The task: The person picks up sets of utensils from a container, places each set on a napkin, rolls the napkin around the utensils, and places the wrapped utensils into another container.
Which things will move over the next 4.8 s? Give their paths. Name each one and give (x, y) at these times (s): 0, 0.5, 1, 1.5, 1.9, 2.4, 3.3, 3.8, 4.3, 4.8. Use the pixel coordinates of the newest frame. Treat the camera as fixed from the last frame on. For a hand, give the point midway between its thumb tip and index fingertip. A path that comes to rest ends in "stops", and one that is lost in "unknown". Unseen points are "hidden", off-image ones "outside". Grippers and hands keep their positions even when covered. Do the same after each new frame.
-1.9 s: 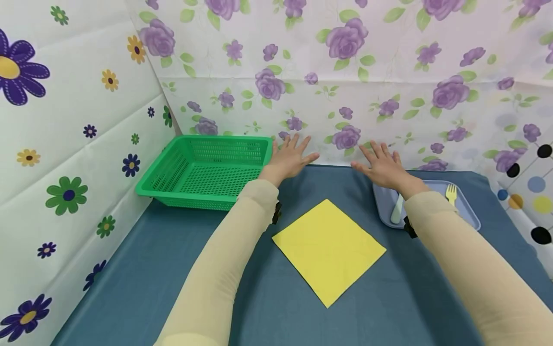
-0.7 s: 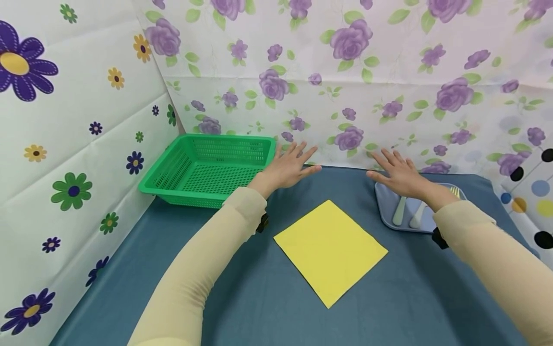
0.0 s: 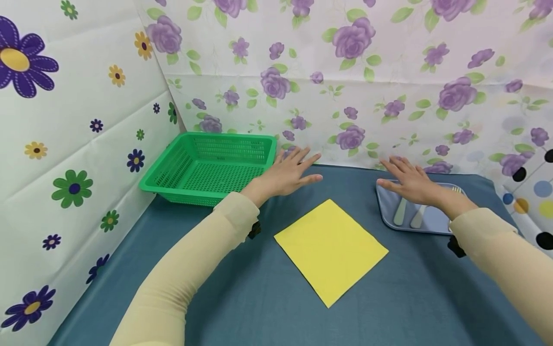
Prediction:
left hand: (316, 166) (320, 178) (321, 197) (316, 214) (313, 229) (311, 239) (308, 246) stops

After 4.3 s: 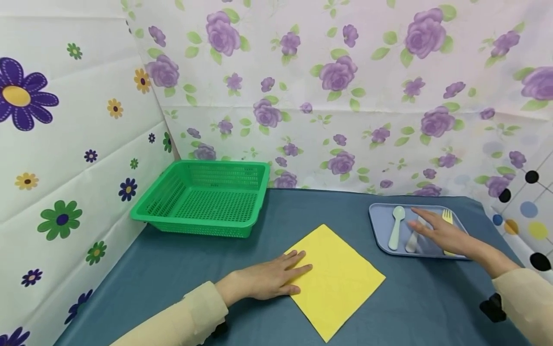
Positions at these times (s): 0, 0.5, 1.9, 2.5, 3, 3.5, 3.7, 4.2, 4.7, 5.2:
right hand: (403, 215) (407, 216) (418, 215) (412, 221) (411, 227) (406, 228) (405, 231) (407, 232) (407, 231) (411, 229)

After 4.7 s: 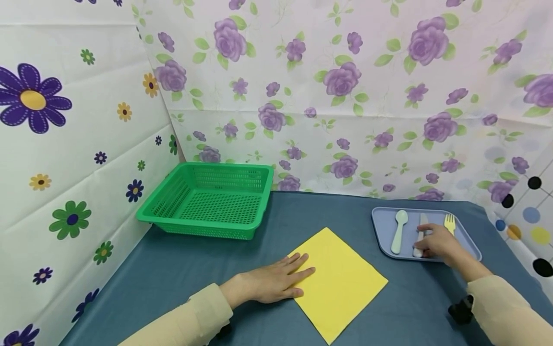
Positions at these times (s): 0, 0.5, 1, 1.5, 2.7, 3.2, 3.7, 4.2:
light gray plastic knife: (421, 235) (423, 235) (425, 232) (426, 226) (392, 220) (383, 223) (374, 225) (360, 228)
right hand: (410, 234) (414, 233) (417, 229) (416, 224) (382, 218) (374, 220) (365, 222) (352, 225)

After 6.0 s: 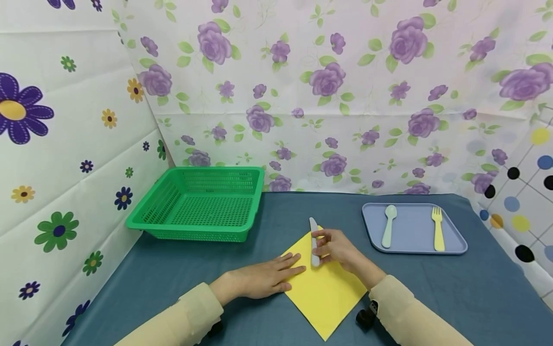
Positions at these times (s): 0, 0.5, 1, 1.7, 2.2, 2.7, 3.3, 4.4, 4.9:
right hand: (308, 241) (306, 244) (305, 244) (304, 246) (304, 244) (306, 239) (318, 228) (359, 210) (381, 205)

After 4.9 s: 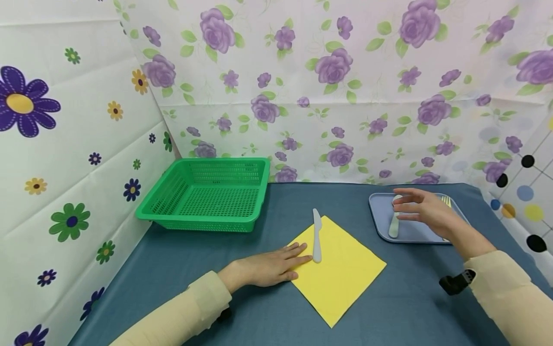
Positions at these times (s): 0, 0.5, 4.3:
yellow plastic fork: (448, 218) (448, 218) (436, 215)
right hand: (388, 196) (406, 192) (428, 212)

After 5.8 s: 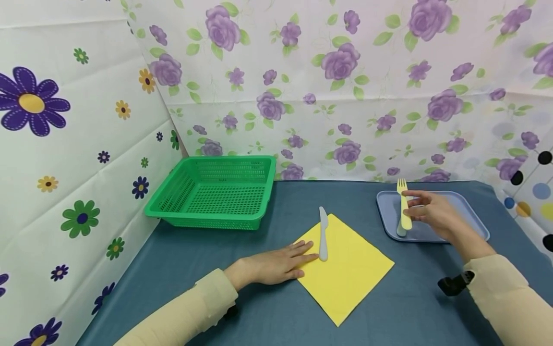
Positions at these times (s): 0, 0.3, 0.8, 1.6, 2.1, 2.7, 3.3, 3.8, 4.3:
yellow plastic fork: (404, 204) (392, 207) (379, 213) (357, 217) (350, 220) (342, 222) (337, 225) (334, 231) (333, 232)
right hand: (394, 200) (383, 203) (370, 208) (350, 214) (343, 216) (336, 218) (330, 220) (327, 227) (326, 230)

